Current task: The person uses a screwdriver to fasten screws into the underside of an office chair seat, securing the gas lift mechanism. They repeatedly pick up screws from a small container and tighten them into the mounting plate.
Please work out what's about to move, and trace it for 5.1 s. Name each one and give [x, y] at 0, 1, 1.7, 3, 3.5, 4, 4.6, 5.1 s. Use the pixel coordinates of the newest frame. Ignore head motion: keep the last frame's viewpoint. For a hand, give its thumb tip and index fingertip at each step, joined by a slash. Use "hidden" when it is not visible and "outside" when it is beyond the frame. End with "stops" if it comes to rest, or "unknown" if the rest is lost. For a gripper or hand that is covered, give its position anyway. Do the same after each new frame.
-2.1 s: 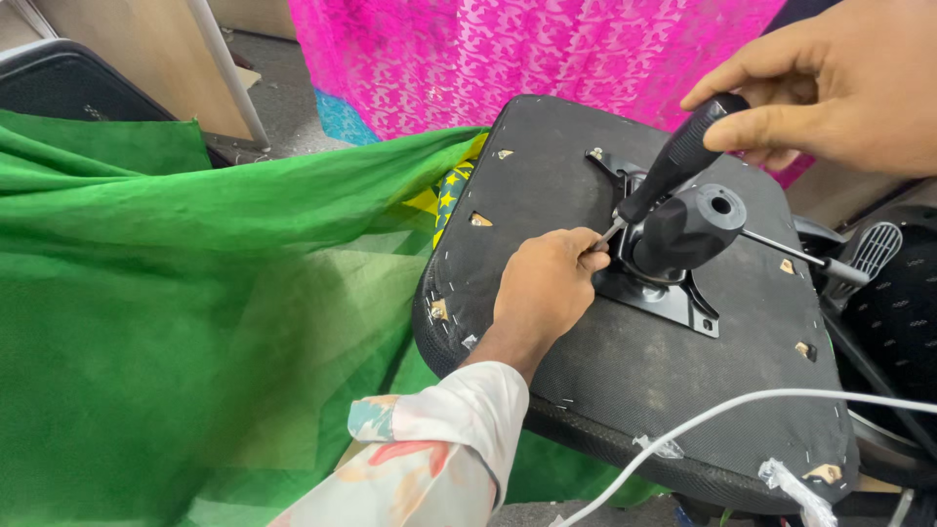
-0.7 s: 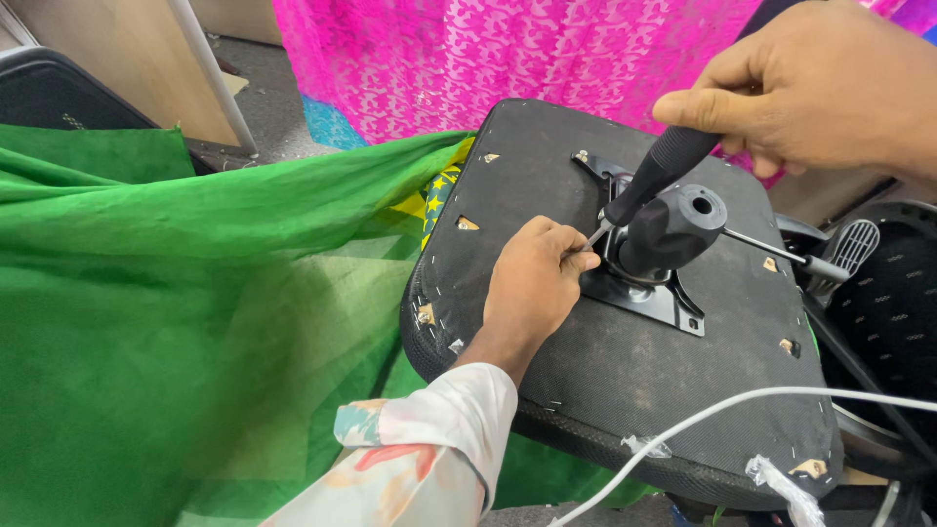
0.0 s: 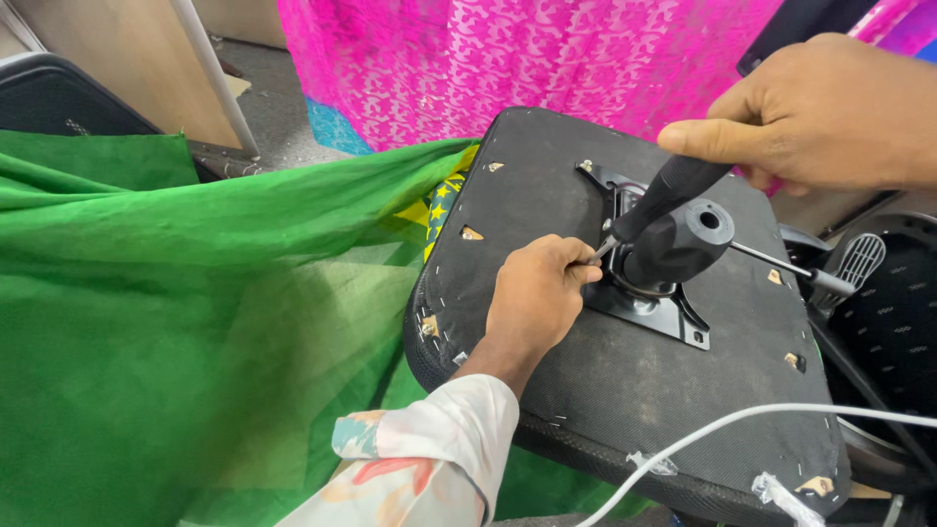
black-handled screwdriver: [659, 198] [638, 190] [656, 210] [637, 216] [659, 273] outside outside outside
left hand: [595, 265]/[592, 257] [588, 263]/[585, 252] [580, 267]/[590, 255] [577, 266]/[587, 257] [585, 282]/[596, 274] outside outside outside
right hand: [687, 148]/[726, 156] [689, 187]/[635, 161] [707, 216]/[666, 184] [661, 221]/[653, 202] [671, 299]/[678, 280] outside outside outside

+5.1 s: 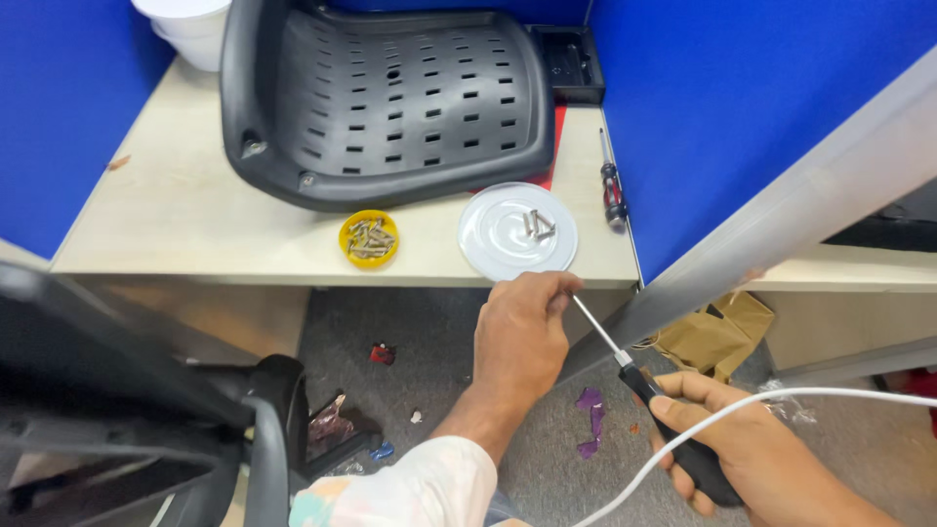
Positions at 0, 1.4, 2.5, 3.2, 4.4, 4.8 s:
black-handled screwdriver: [644, 389] [645, 390] outside outside outside outside
metal screw: hidden [544, 293] outside outside outside outside
left hand: [562, 296]/[576, 283] [546, 307]/[544, 293] outside outside outside outside
right hand: [660, 400]/[654, 407] [654, 403]/[650, 404] outside outside outside outside

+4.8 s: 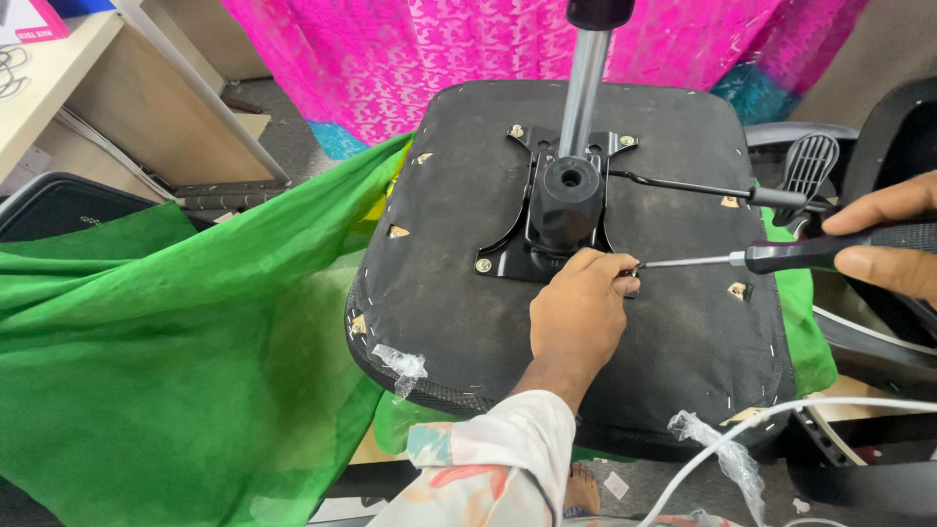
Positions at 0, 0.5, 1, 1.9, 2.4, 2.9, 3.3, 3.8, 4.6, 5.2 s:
black-handled screwdriver: [783, 256] [792, 258] [792, 257] [788, 255] [785, 245] [799, 237] [795, 279] [776, 266] stops
left hand: [633, 277]/[631, 266] [628, 274]/[632, 263] [628, 278]/[633, 264] [623, 282]/[639, 266] [627, 282]/[633, 270] [629, 277]/[631, 268] [634, 251]/[618, 255] [622, 273]/[612, 270] [627, 273]/[642, 261] [625, 281]/[644, 270]
right hand: [850, 262]/[843, 236] [851, 273]/[851, 237] [840, 269]/[835, 238] [838, 263]/[828, 232] [833, 246]/[826, 213] [872, 234]/[858, 210] [859, 281]/[846, 262] [846, 245]/[854, 211] [840, 244]/[851, 216] [836, 260]/[837, 230]

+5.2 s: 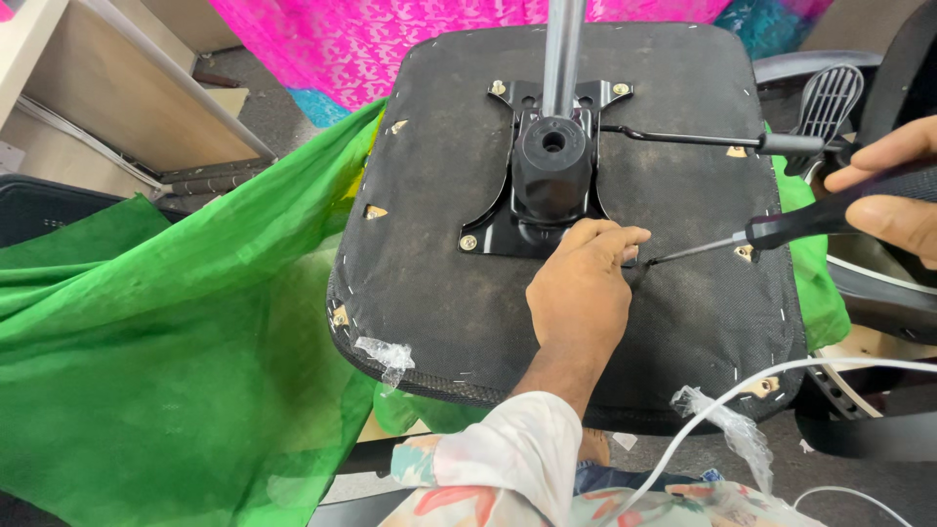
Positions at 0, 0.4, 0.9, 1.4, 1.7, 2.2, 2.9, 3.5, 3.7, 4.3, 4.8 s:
black-handled screwdriver: [783, 228] [785, 231] [781, 228] [782, 228] [780, 230] [786, 232] [767, 226] [773, 225] [769, 229] [785, 246] [788, 250]
left hand: [623, 252]/[643, 239] [622, 250]/[637, 238] [620, 267]/[638, 247] [627, 254]/[638, 241] [628, 253]/[630, 233] [633, 257]/[632, 238] [634, 262]/[633, 238] [645, 248]/[640, 236] [635, 259]/[634, 242] [628, 253]/[645, 245] [624, 268]/[645, 241]
right hand: [855, 211]/[856, 177] [853, 221]/[842, 198] [843, 220]/[836, 185] [837, 221]/[836, 187] [833, 228]/[836, 190] [838, 231]/[835, 188] [794, 226]/[795, 189] [800, 217]/[794, 188] [800, 231]/[803, 204] [812, 266]/[816, 231] [820, 271]/[826, 237]

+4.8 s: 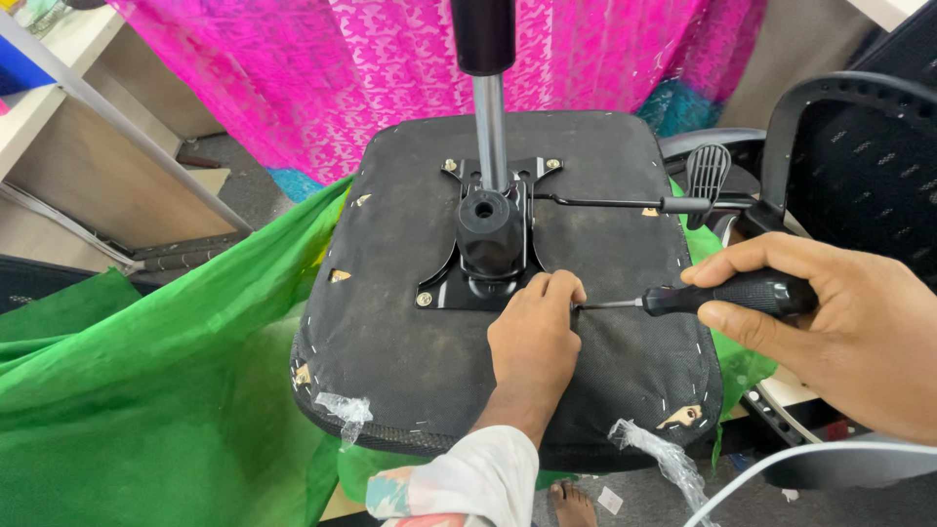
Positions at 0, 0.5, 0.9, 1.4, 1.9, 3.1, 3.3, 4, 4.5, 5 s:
black-handled screwdriver: [682, 300] [688, 303] [685, 301] [685, 299] [694, 280] [641, 264] [645, 259] [630, 255] [615, 232] [611, 243]
left hand: [560, 320]/[574, 295] [565, 307]/[568, 296] [576, 298]/[561, 296] [571, 299]/[559, 296] [573, 303]/[571, 299] [571, 307]/[570, 299] [560, 318]/[572, 299] [571, 310]/[572, 301] stops
right hand: [707, 317]/[710, 288] [714, 324]/[718, 297] [708, 323]/[712, 296] [707, 318]/[711, 291] [706, 292]/[707, 261] [660, 260]/[662, 239] [655, 253]/[659, 233] [650, 269]/[622, 224] [624, 207]/[635, 171] [607, 211]/[636, 201]

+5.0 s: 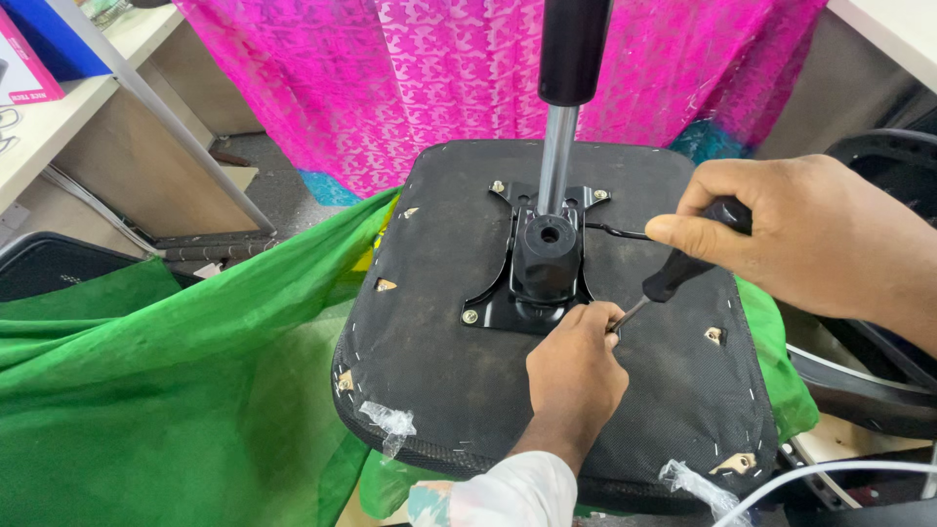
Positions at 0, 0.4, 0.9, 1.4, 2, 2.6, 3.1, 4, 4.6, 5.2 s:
black-handled screwdriver: [674, 272] [668, 275] [661, 272] [696, 271] [754, 347] [740, 343] stops
left hand: [611, 338]/[618, 322] [615, 330]/[609, 327] [624, 333]/[608, 326] [611, 336]/[608, 327] [599, 358]/[597, 328] [596, 347]/[599, 325] [598, 357]/[593, 321] [600, 339]/[591, 317] [599, 338]/[599, 320] [613, 350]/[610, 319]
right hand: [675, 241]/[702, 233] [685, 274]/[687, 236] [674, 276]/[677, 227] [723, 249]/[738, 229] [775, 324]/[798, 308] [747, 319]/[776, 308] [753, 323]/[776, 313] [742, 319]/[771, 309] stops

